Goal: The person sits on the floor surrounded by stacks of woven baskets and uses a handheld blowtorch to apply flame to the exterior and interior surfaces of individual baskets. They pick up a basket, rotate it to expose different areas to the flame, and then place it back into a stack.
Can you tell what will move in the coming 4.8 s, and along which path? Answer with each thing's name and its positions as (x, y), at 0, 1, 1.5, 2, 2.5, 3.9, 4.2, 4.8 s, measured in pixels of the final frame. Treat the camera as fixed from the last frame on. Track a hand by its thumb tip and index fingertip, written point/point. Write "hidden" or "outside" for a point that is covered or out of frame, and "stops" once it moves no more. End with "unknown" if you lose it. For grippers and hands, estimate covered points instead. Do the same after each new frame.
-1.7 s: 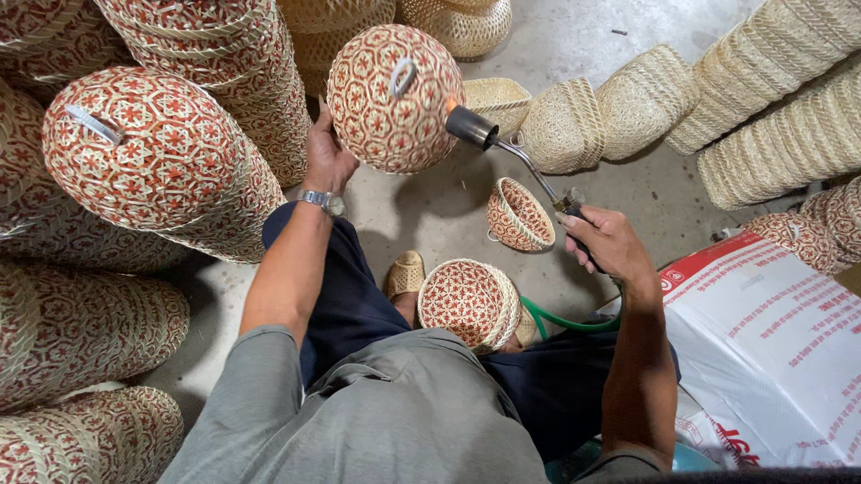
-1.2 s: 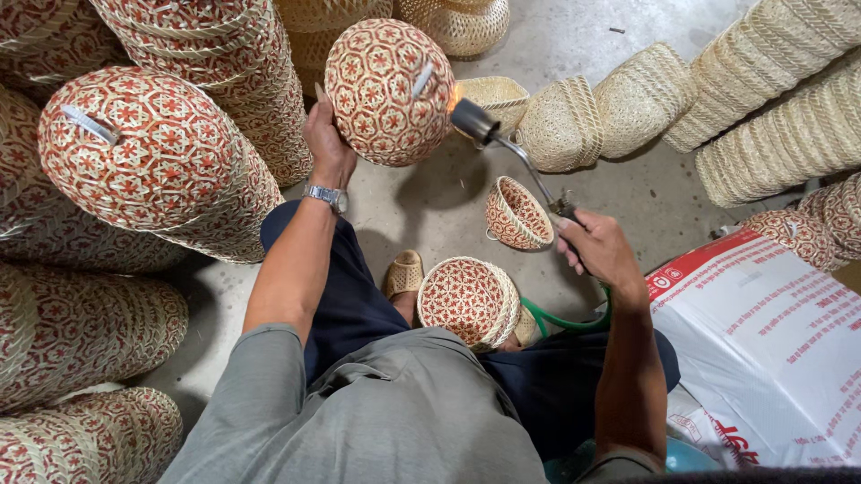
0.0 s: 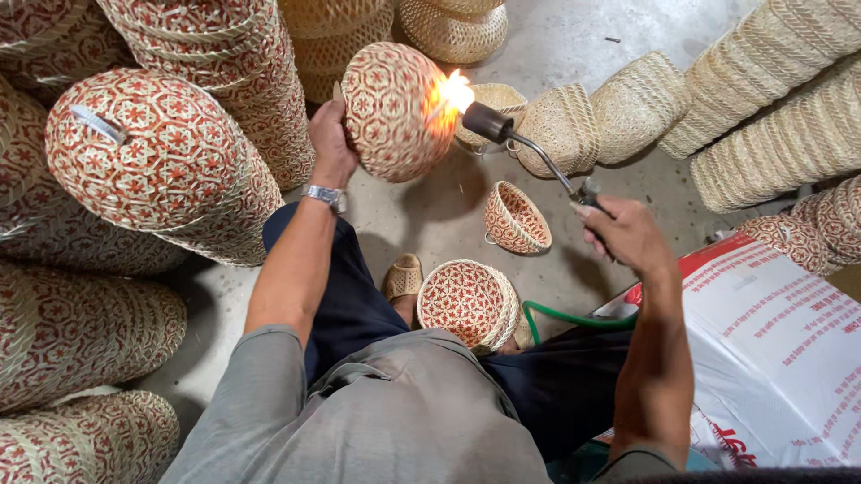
gas blowtorch with green hose: (541, 153) (503, 185) (535, 155) (550, 151) (530, 134) (527, 150) (532, 149) (551, 142)
red-patterned woven dome basket: (396, 112) (387, 91) (402, 112) (404, 114) (415, 125) (131, 133) (113, 141) (120, 135)
left hand: (337, 96)/(349, 95) (346, 106)/(354, 106) (359, 106)/(370, 115) (333, 112)/(352, 103) (376, 127)/(386, 132) (64, 192)/(32, 211) (178, 136)/(32, 102) (61, 83)/(14, 69)
right hand: (580, 209)/(583, 229) (541, 229)/(548, 248) (568, 197)/(579, 222) (582, 195)/(586, 216) (565, 181)/(567, 200) (553, 203)/(555, 222) (555, 205)/(555, 223) (574, 201)/(571, 217)

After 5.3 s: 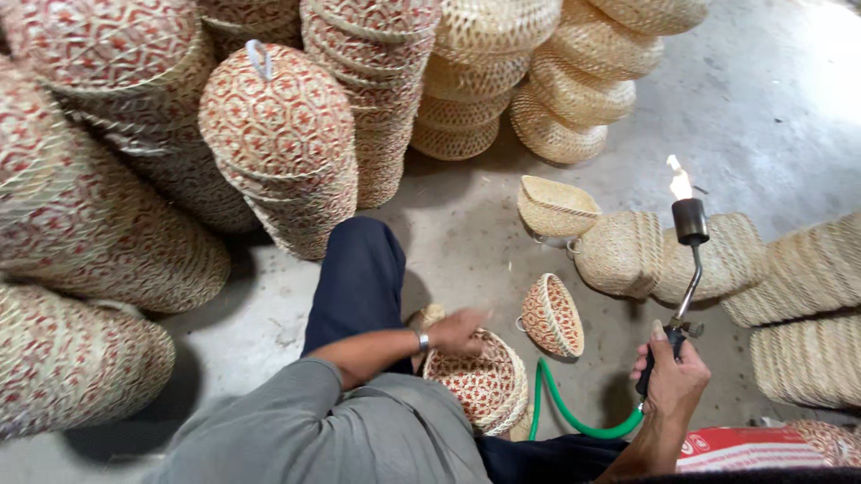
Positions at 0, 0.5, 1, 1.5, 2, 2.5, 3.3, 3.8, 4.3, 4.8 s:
gas blowtorch with green hose: (696, 280) (705, 288) (700, 286) (703, 282) (703, 287) (645, 272) (596, 249) (532, 275) stops
red-patterned woven dome basket: (475, 376) (474, 371) (471, 367) (482, 363) (485, 337) (512, 285) (528, 279) (465, 310) (467, 309) (470, 318)
nested red-patterned woven baskets: (484, 390) (484, 390) (484, 390) (484, 390) (496, 345) (530, 292) (507, 274) (468, 318) (478, 313) (482, 323)
left hand: (489, 353)/(493, 311) (491, 386)/(483, 351) (490, 417)/(495, 420) (514, 415)/(507, 409) (504, 332)/(499, 329) (509, 270)/(514, 258) (516, 265)/(521, 255) (498, 311)/(495, 290) (483, 352)/(473, 343) (502, 337)/(488, 335)
right hand: (659, 329)/(652, 340) (662, 339)/(655, 349) (661, 335)/(653, 352) (662, 333)/(656, 346) (663, 334)/(657, 346) (595, 317)/(598, 322) (534, 284)/(561, 298) (508, 304)/(518, 312) (504, 309)/(512, 320) (503, 304)/(527, 320)

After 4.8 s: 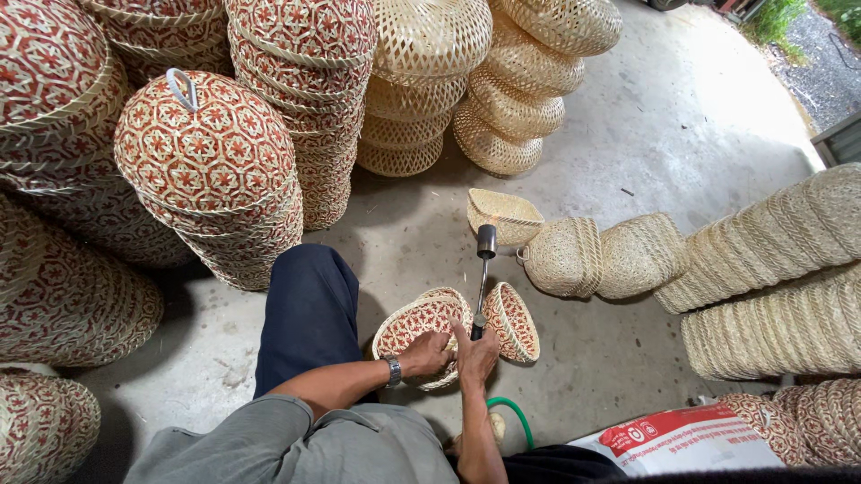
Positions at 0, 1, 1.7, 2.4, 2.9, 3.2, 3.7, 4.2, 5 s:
gas blowtorch with green hose: (482, 285) (471, 281) (486, 297) (565, 290) (559, 268) (549, 266) (538, 272) (567, 270) (565, 264)
red-patterned woven dome basket: (420, 336) (422, 330) (427, 345) (449, 195) (461, 147) (447, 145) (453, 136) (460, 147) (463, 169)
nested red-patterned woven baskets: (430, 342) (422, 338) (436, 367) (471, 361) stops
left hand: (454, 353)/(440, 352) (439, 310)/(434, 316) (433, 320)/(433, 322) (412, 171)/(414, 175) (405, 110)/(410, 131) (384, 118)/(407, 111) (387, 130)/(407, 119) (396, 111)/(415, 108) (428, 133)/(425, 145)
right hand: (453, 320)/(478, 334) (444, 320)/(465, 333) (467, 329)/(479, 345) (549, 323)/(544, 338) (567, 321)/(563, 337) (562, 320)/(558, 335) (547, 329)/(539, 337) (575, 322)/(567, 342) (573, 311)/(571, 335)

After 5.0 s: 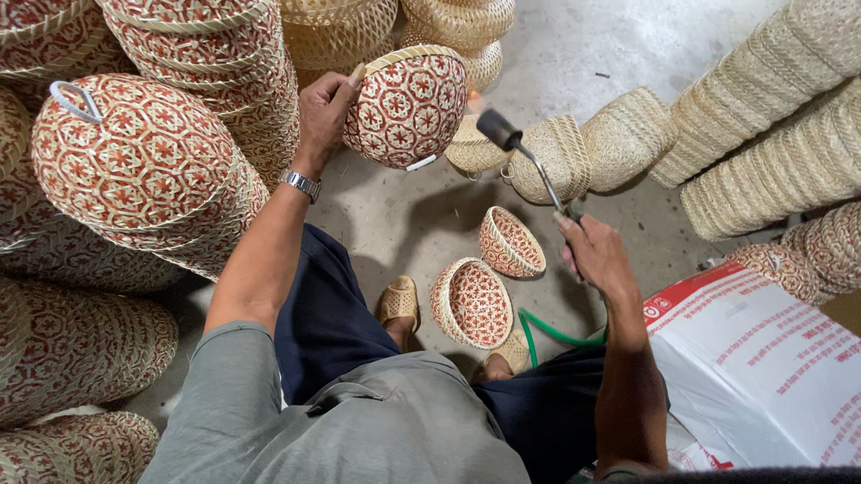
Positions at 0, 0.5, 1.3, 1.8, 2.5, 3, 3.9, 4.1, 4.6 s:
gas blowtorch with green hose: (541, 172) (500, 176) (528, 184) (518, 199) (544, 183) (525, 166) (576, 148) (585, 150) (559, 149)
red-patterned woven dome basket: (406, 106) (419, 100) (406, 87) (403, 85) (410, 85) (425, 119) (481, 195) (488, 183) (446, 126)
left hand: (355, 78)/(357, 93) (375, 110)/(386, 114) (340, 104)/(353, 91) (326, 77)/(341, 84) (332, 85)/(352, 85) (394, 126)/(397, 123) (446, 260)/(465, 249) (457, 251)/(454, 215) (430, 185)/(416, 167)
right hand: (561, 218)/(565, 242) (537, 224)/(543, 246) (551, 237)/(548, 253) (550, 249)/(544, 262) (566, 230)/(563, 251) (553, 218)/(554, 244) (537, 207)/(545, 221) (541, 208)/(547, 220) (535, 209)/(535, 222)

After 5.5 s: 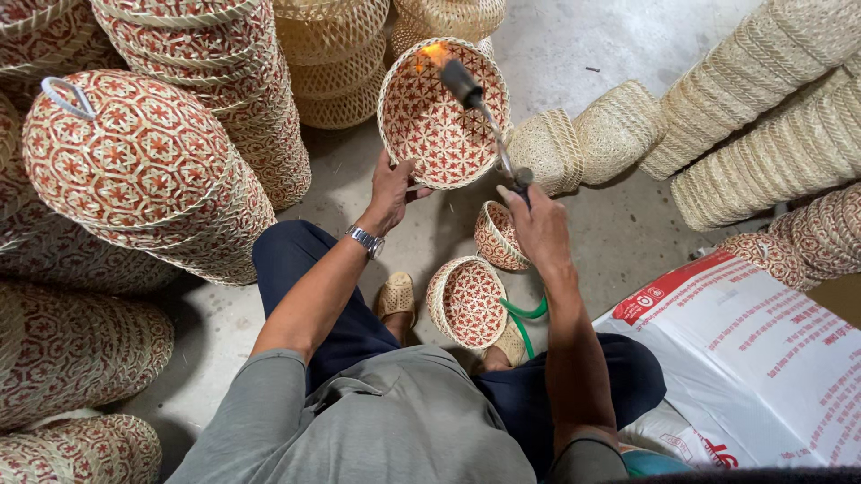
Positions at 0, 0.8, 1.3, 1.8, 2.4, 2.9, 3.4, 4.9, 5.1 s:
gas blowtorch with green hose: (498, 137) (537, 132) (558, 129) (542, 152) (477, 189) (468, 196) (501, 171) (516, 161) (523, 175)
red-patterned woven dome basket: (443, 113) (418, 113) (468, 192) (457, 215) (421, 126) (385, 104) (394, 111) (391, 140) (388, 137)
left hand: (412, 160)/(406, 141) (415, 173)/(401, 154) (421, 210)/(394, 183) (407, 199)/(414, 199) (396, 175)/(373, 150) (369, 157)/(336, 138) (369, 160)/(348, 137) (344, 110)/(340, 100) (343, 98)/(336, 82)
right hand: (505, 192)/(515, 201) (519, 191)/(527, 209) (523, 195)/(536, 207) (537, 208)/(537, 218) (492, 231)/(507, 237) (494, 245)/(508, 249) (520, 220)/(529, 233) (546, 212)/(552, 241) (553, 222)/(558, 249)

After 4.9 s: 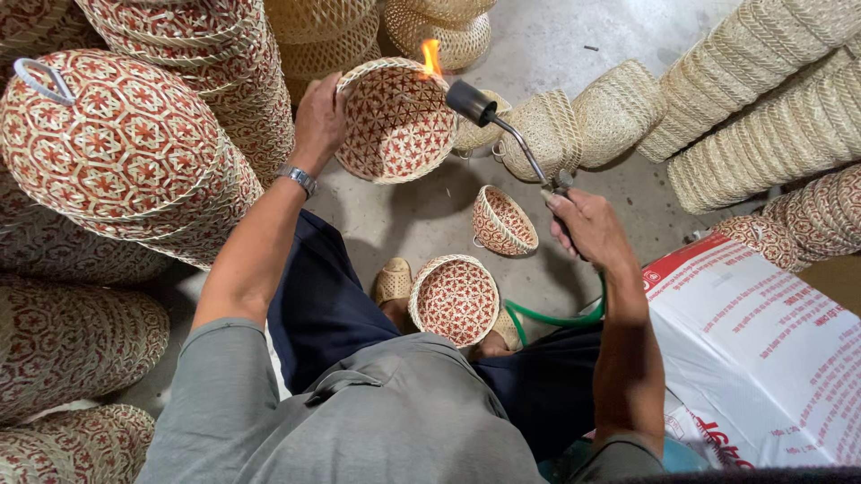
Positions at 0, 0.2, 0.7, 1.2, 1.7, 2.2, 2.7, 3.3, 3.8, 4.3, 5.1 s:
gas blowtorch with green hose: (522, 144) (528, 159) (534, 186) (556, 173) (537, 180) (507, 183) (538, 170) (492, 179) (552, 139) (556, 128) (565, 134)
red-patterned woven dome basket: (393, 121) (390, 117) (407, 103) (411, 132) (415, 139) (422, 161) (407, 158) (385, 113) (264, 35) (48, 87) (43, 129)
left hand: (346, 89)/(341, 78) (344, 75)/(338, 58) (352, 87)/(351, 99) (378, 96)/(384, 78) (399, 92)/(413, 72) (412, 151)/(405, 123) (355, 119)/(370, 127) (337, 134)/(345, 127) (203, 103)/(169, 71) (40, 115)/outside (273, 176)/(217, 142)
right hand: (551, 197)/(556, 227) (557, 208)/(561, 235) (561, 228)/(559, 251) (578, 224)/(573, 245) (570, 233)/(569, 255) (544, 227)/(545, 248) (568, 213)/(572, 233) (534, 227)/(540, 252) (563, 199)/(559, 221) (565, 187)/(559, 210) (572, 197)/(566, 216)

